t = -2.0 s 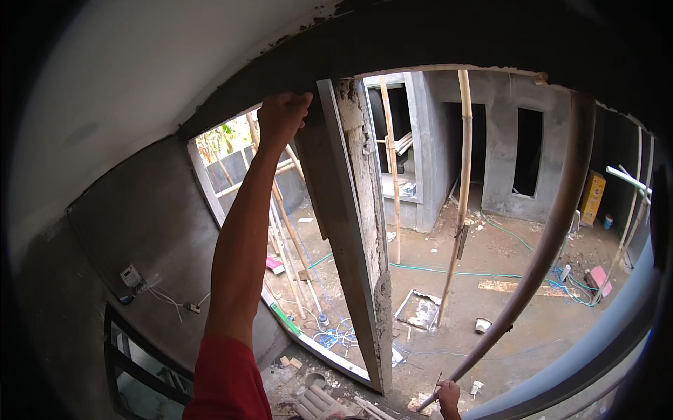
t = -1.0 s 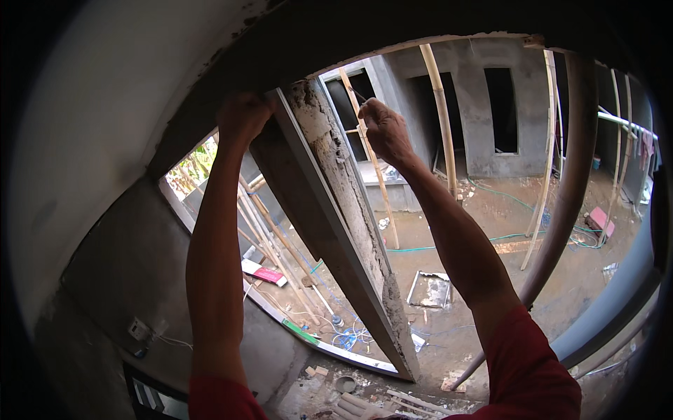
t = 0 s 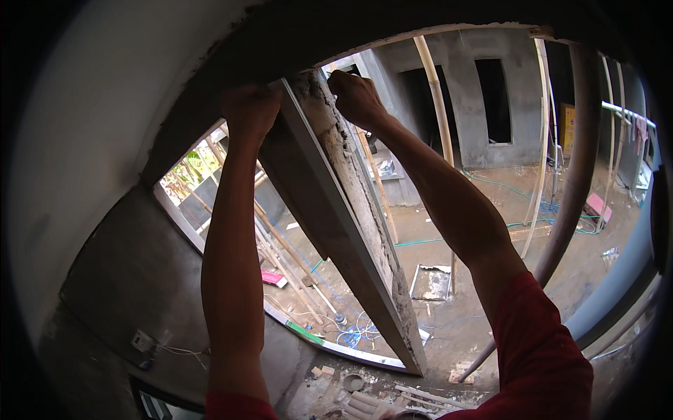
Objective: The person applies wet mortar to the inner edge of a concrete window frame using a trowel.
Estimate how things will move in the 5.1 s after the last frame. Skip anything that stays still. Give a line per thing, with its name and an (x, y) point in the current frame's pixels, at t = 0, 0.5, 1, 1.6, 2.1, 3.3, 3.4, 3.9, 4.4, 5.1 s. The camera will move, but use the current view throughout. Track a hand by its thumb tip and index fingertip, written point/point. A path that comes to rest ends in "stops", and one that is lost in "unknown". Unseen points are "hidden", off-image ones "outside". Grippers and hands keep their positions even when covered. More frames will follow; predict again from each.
bent metal rod clamp: (329, 77) (332, 73) (332, 81) (320, 80) (306, 81) hidden hidden hidden (320, 89) (306, 80)
left hand: (277, 92)/(274, 94) (281, 88)/(278, 98) (282, 91)/(285, 105) (287, 90)/(283, 94) (293, 86)/(283, 95) (298, 83)/(284, 90) (297, 84)/(284, 90) (302, 89)/(287, 94) (283, 89)/(273, 92) (280, 212)/(268, 210)
right hand: (340, 91)/(334, 87) (338, 83)/(339, 86) (338, 87)/(338, 88) (331, 89)/(335, 88) (314, 85)/(316, 87) (296, 87)/(300, 88) (296, 86)/(301, 87) (298, 93)/(297, 92) (351, 100)/(346, 70) (469, 336)/(473, 333)

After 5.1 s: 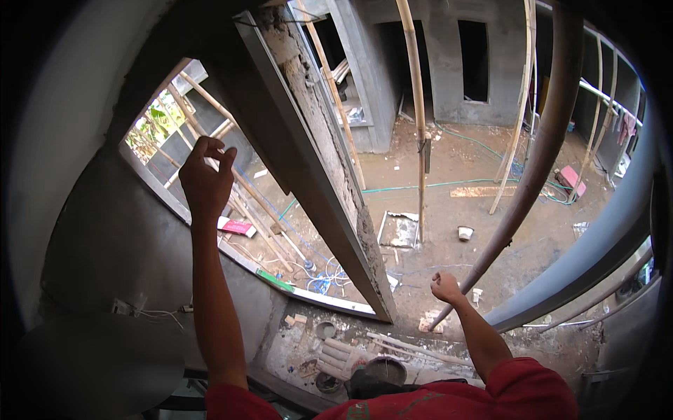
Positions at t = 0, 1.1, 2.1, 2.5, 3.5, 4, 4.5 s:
left hand: (233, 150)/(221, 149) (302, 385)/(302, 392) (243, 345)/(241, 349) (254, 358)/(252, 362) (274, 312)/(269, 315) (289, 305)/(279, 312) (302, 335)/(296, 334)
right hand: (432, 283)/(437, 280) (508, 270)/(534, 267) (531, 229)/(552, 248) (505, 264)/(520, 274) (316, 413)/(317, 410) (309, 405)/(304, 402) (383, 409)/(383, 412)

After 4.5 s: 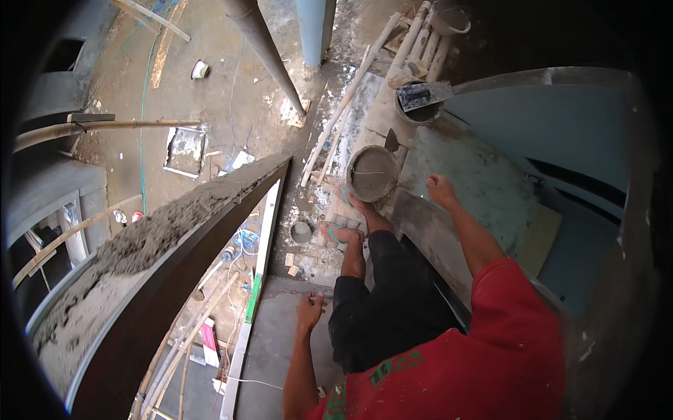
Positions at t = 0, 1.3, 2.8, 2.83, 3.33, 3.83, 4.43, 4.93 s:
pointed steel trowel: (391, 142) (425, 215) (349, 175) (338, 174) (226, 210) (221, 215) (209, 228) (217, 201)
round bucket of wet mortar: (372, 173) (386, 157) (399, 139) stops
left hand: (322, 291)/(320, 296) (412, 186)/(404, 182) (202, 331)/(206, 330) (188, 344)/(193, 342) (160, 402)/(130, 405) (143, 371)/(118, 385) (158, 363)/(126, 376) (164, 365)/(127, 379)
right hand: (428, 180)/(430, 179) (423, 234)/(427, 236) (384, 197)/(388, 207) (374, 197)/(380, 205) (248, 209)/(262, 196) (240, 212)/(260, 203) (227, 222)/(247, 209) (233, 198)/(251, 188)

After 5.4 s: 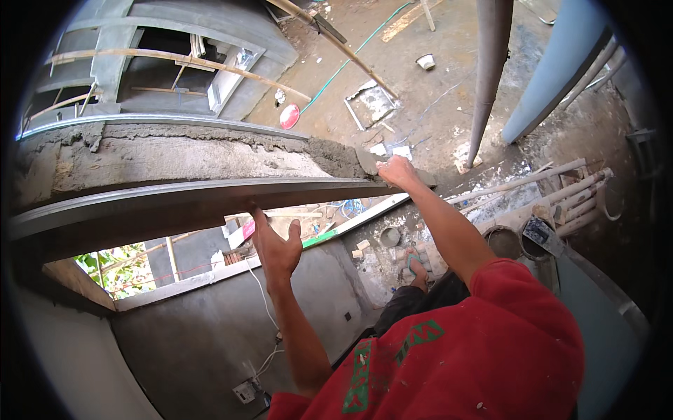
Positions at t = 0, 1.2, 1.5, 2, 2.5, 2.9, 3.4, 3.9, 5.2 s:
pointed steel trowel: (368, 162) (330, 160) (352, 160) (357, 162) (385, 159) (391, 170) (368, 143) (390, 178) (349, 171)
right hand: (378, 164)/(390, 165) (352, 166)/(366, 170) (371, 165)/(384, 167) (373, 167)/(387, 167) (397, 161)/(411, 168) (401, 172)/(412, 173) (384, 156)/(393, 158) (401, 185)/(411, 189) (368, 187)/(377, 186)

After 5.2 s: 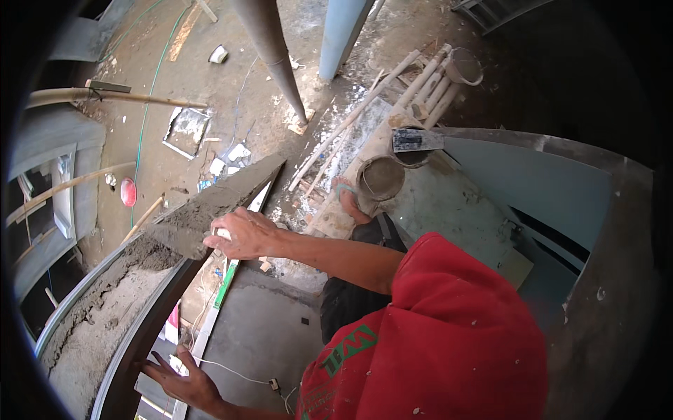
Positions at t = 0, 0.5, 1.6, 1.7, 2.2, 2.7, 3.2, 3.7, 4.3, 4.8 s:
pointed steel trowel: (184, 239) (249, 224) (363, 171) (362, 170) (383, 169) (370, 168) (328, 160) (333, 164) (377, 171) (380, 175)
left hand: (176, 349)/(137, 355) (169, 343)/(134, 349) (167, 329)/(132, 333) (167, 327)/(133, 331) (172, 326)/(133, 332) (166, 319)/(130, 328) (165, 321)/(127, 328) (167, 341)/(138, 337) unknown
right hand: (211, 243)/(222, 230) (268, 224)/(280, 229) (374, 193)/(381, 184) (373, 195)/(378, 186) (383, 196)/(389, 193) (373, 174)/(380, 176) (347, 158)/(349, 172) (348, 185)/(351, 187) (378, 203)/(378, 196) (383, 203)/(382, 195)

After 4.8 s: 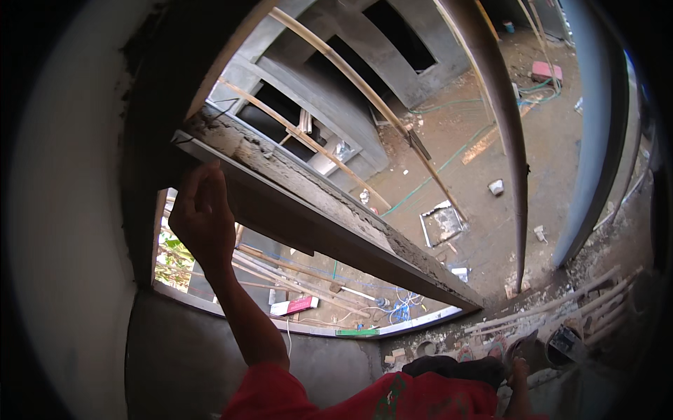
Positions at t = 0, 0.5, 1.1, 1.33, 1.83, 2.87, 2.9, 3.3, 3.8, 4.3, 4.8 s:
pointed steel trowel: (524, 345) (554, 368) (516, 341) (523, 341) (477, 323) (379, 336) (380, 339) (461, 321) (445, 357) (443, 356) (443, 339)
round bucket of wet mortar: hidden (525, 354) (525, 354) (525, 354) (487, 343) (458, 338) (460, 339) (464, 349) stops
left hand: (215, 170)/(215, 164) (407, 342)/(401, 334) (423, 361)/(420, 365) (415, 366)/(413, 370) (439, 326)/(439, 334) (450, 348)/(440, 354) (451, 349)/(441, 355) (452, 372)/(445, 368) (449, 377)/(443, 368) stops
right hand: (508, 367)/(512, 362) (533, 378)/(535, 382) (506, 356)/(505, 364) (512, 353)/(514, 362) (473, 348)/(482, 354) (407, 340)/(421, 331) (408, 342)/(421, 333) (487, 323)/(497, 313) (473, 351)/(476, 347) (476, 341)/(479, 335) (466, 338)/(471, 332)

